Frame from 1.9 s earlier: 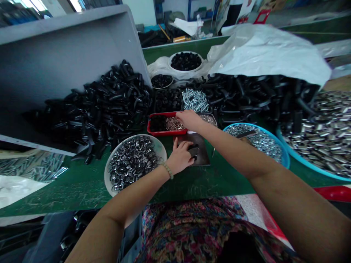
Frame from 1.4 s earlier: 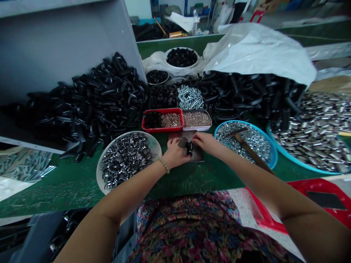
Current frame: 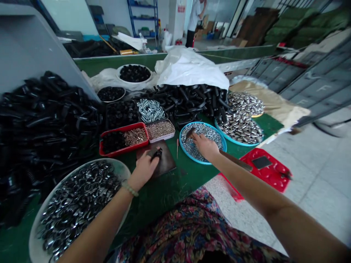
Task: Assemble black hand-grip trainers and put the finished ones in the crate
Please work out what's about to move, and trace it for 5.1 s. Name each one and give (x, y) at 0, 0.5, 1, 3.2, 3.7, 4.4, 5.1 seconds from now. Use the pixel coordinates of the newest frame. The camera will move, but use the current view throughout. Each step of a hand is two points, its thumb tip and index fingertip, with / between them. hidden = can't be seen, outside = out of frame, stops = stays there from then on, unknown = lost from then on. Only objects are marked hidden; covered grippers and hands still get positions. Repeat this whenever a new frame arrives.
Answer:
black grip trainer handle with spring: (157, 154) (153, 159) (153, 164) (149, 168) (155, 173) (149, 191) (151, 162)
black hooked grip trainer handle: hidden hidden hidden (234, 112) (219, 110) (185, 185) (154, 157)
shiny metal clip: hidden hidden hidden (139, 151) (150, 152) (155, 165) (159, 161)
left hand: (156, 158)/(159, 151) (158, 150)/(152, 145) (157, 158)/(145, 148) (145, 153)/(145, 156) (153, 156)/(153, 161) (156, 173)/(150, 174) (149, 170)/(150, 169)
right hand: (194, 141)/(194, 135) (238, 125)/(235, 124) unknown

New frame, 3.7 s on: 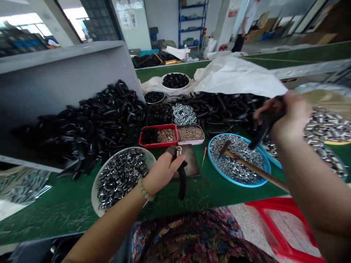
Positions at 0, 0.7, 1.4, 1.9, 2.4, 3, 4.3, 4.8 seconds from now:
wooden-handled hammer: (250, 167) (250, 167) (250, 167) (250, 167) (250, 167) (250, 167) (193, 157) (226, 149)
black grip trainer handle with spring: (180, 172) (172, 186) (177, 161) (174, 166) (174, 166) (177, 168) (179, 166) (179, 165)
black hooked grip trainer handle: (266, 124) (208, 192) (180, 158) stops
shiny metal clip: (179, 151) (182, 164) (185, 162) (186, 161) (186, 161) (185, 163) (186, 163) (185, 160)
left hand: (182, 155)/(181, 160) (182, 172)/(175, 171) (175, 167)/(176, 167) (162, 133)/(162, 134) (163, 131)/(164, 128) (176, 158)/(177, 157) (174, 169)/(177, 157) (176, 166)/(181, 158)
right hand: (284, 96)/(263, 104) (180, 160)/(189, 173) (169, 135)/(170, 135) (172, 134)/(170, 132) (191, 154)/(187, 152) (190, 157)/(186, 157) (191, 160)/(189, 158) (221, 152)/(223, 148)

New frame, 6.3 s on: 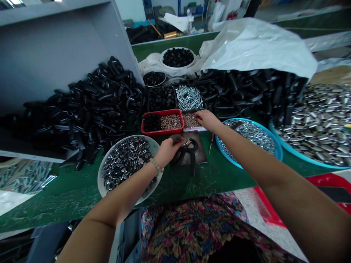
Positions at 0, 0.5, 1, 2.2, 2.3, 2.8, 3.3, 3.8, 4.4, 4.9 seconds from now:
wooden-handled hammer: (236, 126) (236, 126) (236, 126) (236, 126) (236, 126) (236, 126) (236, 126) (248, 142) (219, 138) (216, 144)
left hand: (183, 142)/(184, 141) (185, 150)/(185, 149) (185, 150)/(184, 148) (186, 156)/(187, 150) (186, 156)/(187, 150) (186, 156)/(188, 149) (187, 157)/(188, 151) (186, 157)/(187, 150) (185, 158)/(187, 151) (183, 146)/(180, 138)
right hand: (197, 118)/(195, 118) (196, 119)/(195, 119) (195, 119)/(194, 119) (190, 138)/(189, 139) (190, 139)/(189, 140) (191, 139)/(190, 140) (199, 139)/(192, 135) (243, 146)/(242, 136) (210, 146)/(205, 135) (211, 150)/(205, 138)

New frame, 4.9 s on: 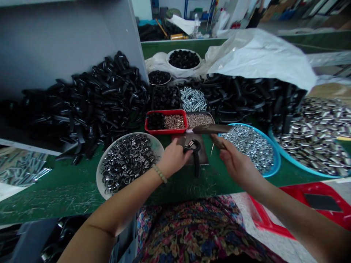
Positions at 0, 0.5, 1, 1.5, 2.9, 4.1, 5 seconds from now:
wooden-handled hammer: (220, 145) (229, 147) (232, 151) (231, 151) (228, 156) (253, 152) (255, 153)
left hand: (188, 145)/(184, 138) (198, 115)/(196, 117) (195, 147)/(191, 147) (193, 152)/(190, 151) (192, 151)/(191, 150) (192, 144)/(188, 145) (193, 150)/(193, 144)
right hand: (217, 150)/(210, 138) (227, 152)/(222, 144) (228, 153)/(222, 146) (227, 155)/(221, 146) (225, 160)/(218, 151) (247, 151)/(249, 144) (246, 152)/(248, 145)

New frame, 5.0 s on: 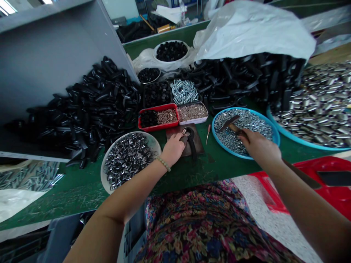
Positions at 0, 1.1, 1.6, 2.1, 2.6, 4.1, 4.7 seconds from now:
wooden-handled hammer: (247, 137) (260, 145) stops
left hand: (186, 143)/(186, 137) (182, 145)/(185, 141) (183, 149)/(188, 146) (182, 151)/(186, 147) (180, 148)/(183, 142) (181, 139)/(183, 137) (186, 142)/(186, 141)
right hand: (240, 137)/(242, 130) (202, 134)/(202, 133) (206, 135)/(205, 132) (208, 132)/(207, 130) (202, 134)/(203, 133) (203, 137)/(203, 133) (212, 142)/(207, 139)

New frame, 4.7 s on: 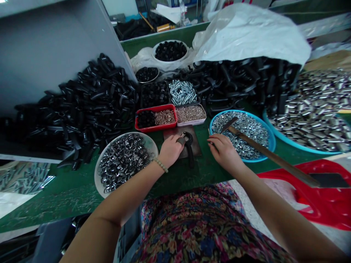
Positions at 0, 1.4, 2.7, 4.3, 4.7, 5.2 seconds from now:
wooden-handled hammer: (259, 148) (200, 139) (255, 151) hidden hidden hidden
black grip trainer handle with spring: (181, 144) (181, 145) (188, 149) (66, 191) stops
black hooked grip trainer handle: (190, 149) (195, 148) (204, 147) (76, 186) stops
left hand: (184, 143)/(183, 143) (172, 155)/(173, 148) (170, 146)/(170, 140) (144, 102)/(146, 101) (162, 94)/(162, 92) (160, 92)/(160, 88)
right hand: (211, 145)/(206, 141) (205, 145)/(201, 135) (199, 145)/(196, 150) (175, 89)/(176, 88) (175, 75)/(177, 77) (171, 74)/(175, 75)

